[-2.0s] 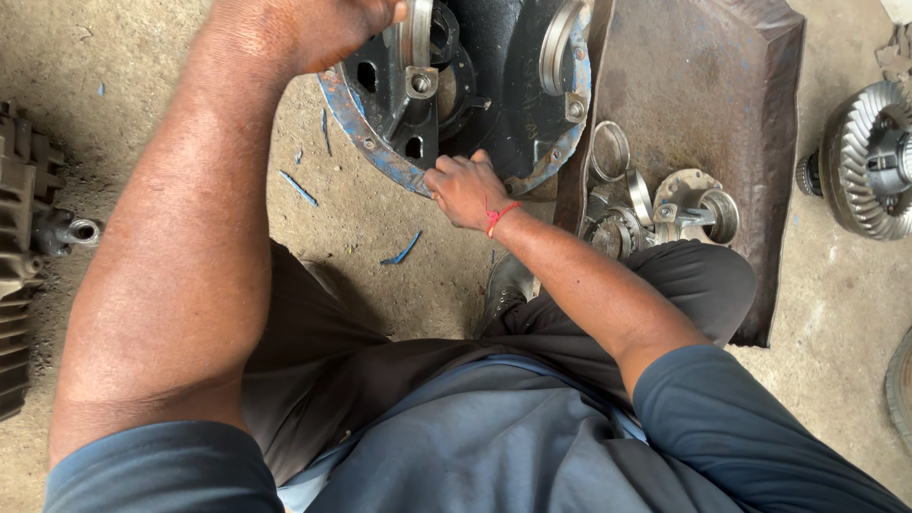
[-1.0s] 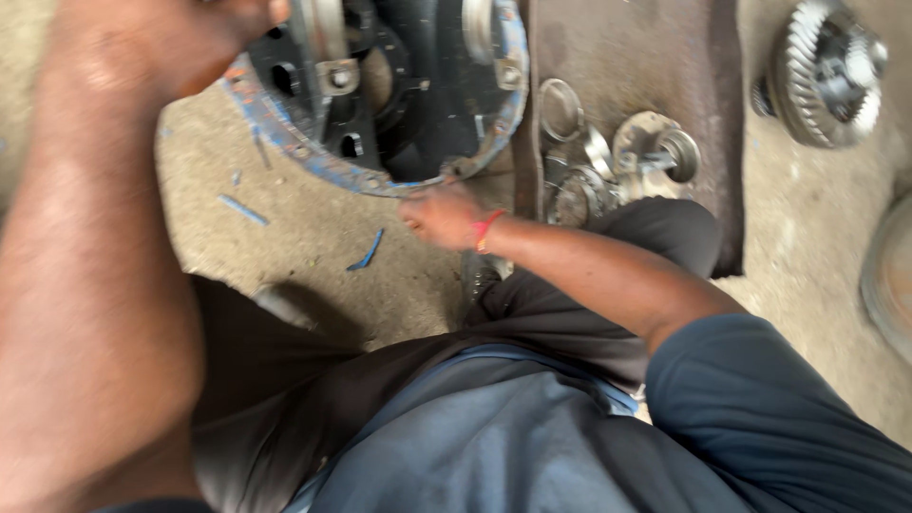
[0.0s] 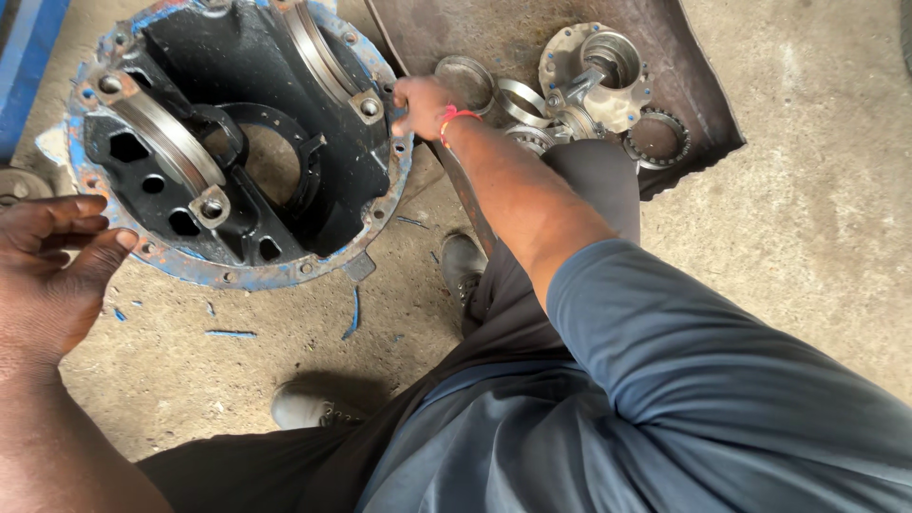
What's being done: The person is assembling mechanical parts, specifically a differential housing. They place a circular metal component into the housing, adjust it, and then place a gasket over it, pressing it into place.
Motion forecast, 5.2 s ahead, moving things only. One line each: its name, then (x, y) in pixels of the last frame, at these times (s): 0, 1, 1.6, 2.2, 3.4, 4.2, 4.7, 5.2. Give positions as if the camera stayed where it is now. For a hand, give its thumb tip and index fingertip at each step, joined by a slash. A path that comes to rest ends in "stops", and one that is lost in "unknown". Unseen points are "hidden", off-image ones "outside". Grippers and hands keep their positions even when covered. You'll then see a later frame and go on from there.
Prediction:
left hand: (133, 232)/(101, 210) (216, 223)/(187, 198) (211, 231)/(184, 202) (211, 234)/(179, 205) (218, 252)/(172, 217) (233, 251)/(201, 212) (200, 228)/(161, 195) (128, 250)/(86, 219)
right hand: (398, 131)/(400, 106) (435, 137)/(431, 94) (431, 132)/(416, 105) (422, 138)/(422, 128) (427, 100)/(429, 92) (413, 83)/(399, 66) (403, 117)/(406, 111) (440, 94)/(441, 88)

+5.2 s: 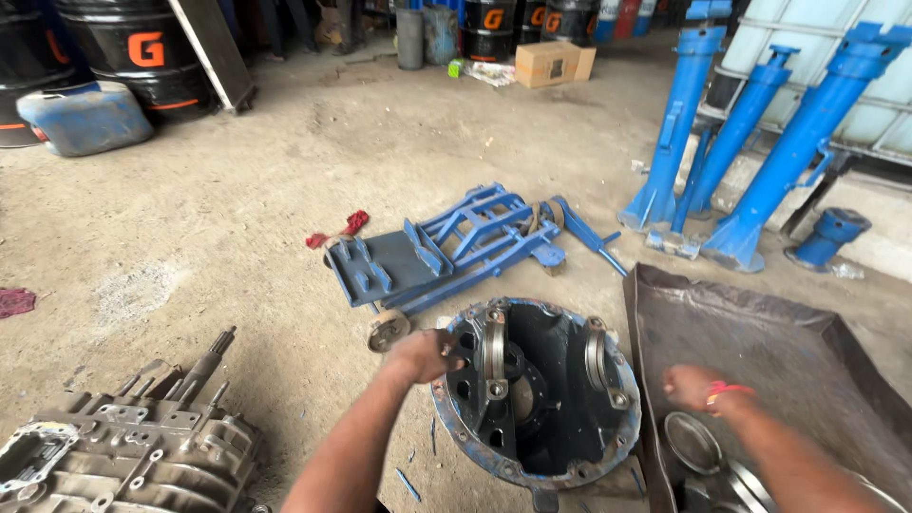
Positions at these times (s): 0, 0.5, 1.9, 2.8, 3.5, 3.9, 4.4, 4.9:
left hand: (456, 365)/(448, 344) (414, 381)/(406, 363) (459, 408)/(456, 386) (460, 412)/(459, 394) (461, 413)/(464, 394) (460, 414)/(463, 394) (458, 413)/(464, 395) (465, 409)/(467, 389)
right hand: (667, 397)/(669, 394) (665, 410)/(667, 404) (638, 428)/(639, 385) (623, 426)/(613, 386) (622, 430)/(618, 382) (619, 430)/(610, 377) (617, 423)/(605, 380) (616, 406)/(617, 375)

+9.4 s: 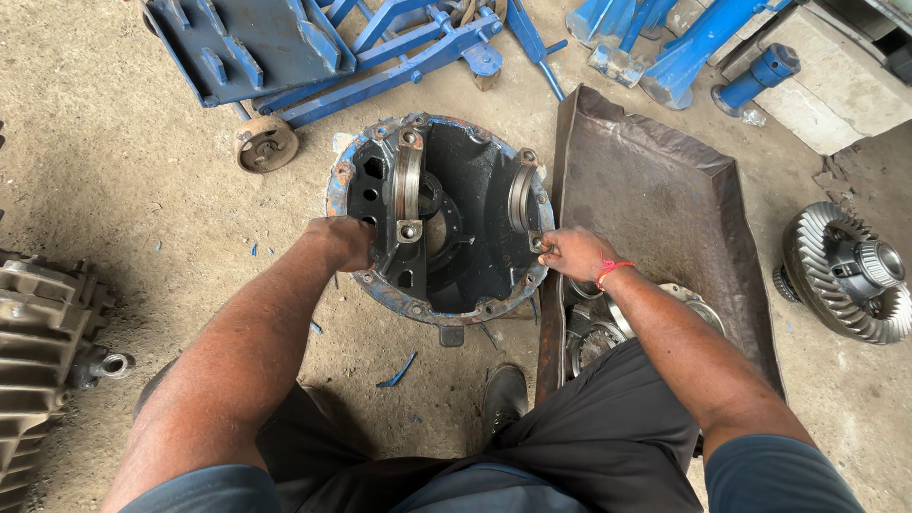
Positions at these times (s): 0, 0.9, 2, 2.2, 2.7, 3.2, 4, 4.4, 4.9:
left hand: (368, 264)/(370, 243) (377, 267)/(374, 259) (385, 281)/(395, 260) (387, 284)/(394, 259) (384, 282)/(392, 257) (387, 285)/(386, 254) (395, 276)/(400, 254) stops
right hand: (540, 261)/(547, 251) (553, 270)/(557, 265) (555, 280)/(558, 264) (555, 280)/(557, 262) (554, 272)/(557, 256) (563, 265)/(556, 229) (568, 287)/(570, 231) (567, 286)/(566, 241) (561, 285)/(563, 238)

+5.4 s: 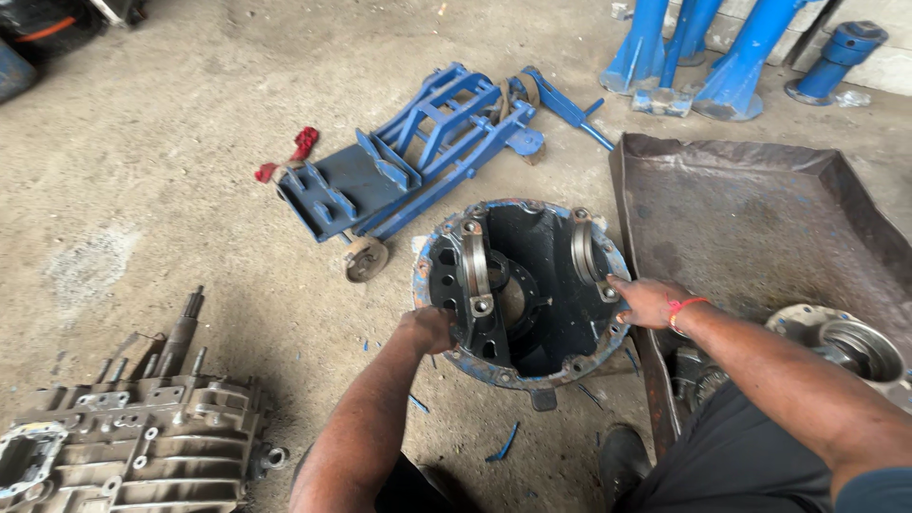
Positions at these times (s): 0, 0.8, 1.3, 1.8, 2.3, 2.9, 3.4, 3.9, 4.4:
left hand: (455, 346)/(458, 323) (451, 342)/(454, 318) (447, 342)/(449, 317) (447, 341)/(450, 316) (448, 343)/(447, 321) (448, 339)/(451, 317) (458, 331)/(460, 299) (475, 322)/(466, 299) (477, 325)/(467, 298)
right hand: (618, 318)/(609, 271) (609, 308)/(596, 269) (607, 310)/(596, 268) (608, 308)/(594, 266) (607, 310)/(593, 269) (609, 312)/(593, 267) (601, 311)/(589, 267) (594, 301)/(593, 274) (599, 305)/(601, 287)

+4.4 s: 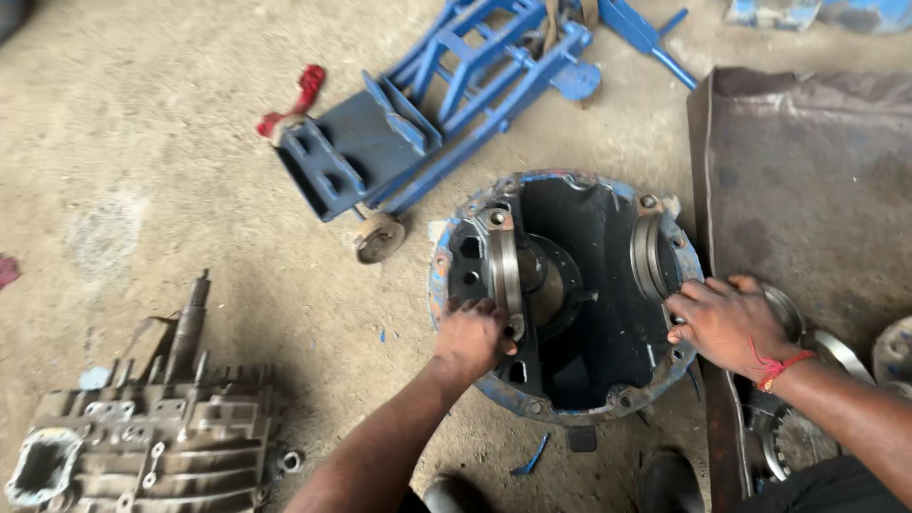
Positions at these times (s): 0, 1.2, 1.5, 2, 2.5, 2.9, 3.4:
left hand: (515, 352)/(503, 316) (488, 343)/(476, 313) (488, 338)/(478, 314) (469, 333)/(469, 308) (453, 324)/(449, 300) (443, 314)/(435, 284) (441, 312)/(429, 284)
right hand: (673, 337)/(676, 311) (641, 320)/(637, 289) (638, 329)/(633, 288) (648, 323)/(644, 279) (646, 305)/(649, 272) stops

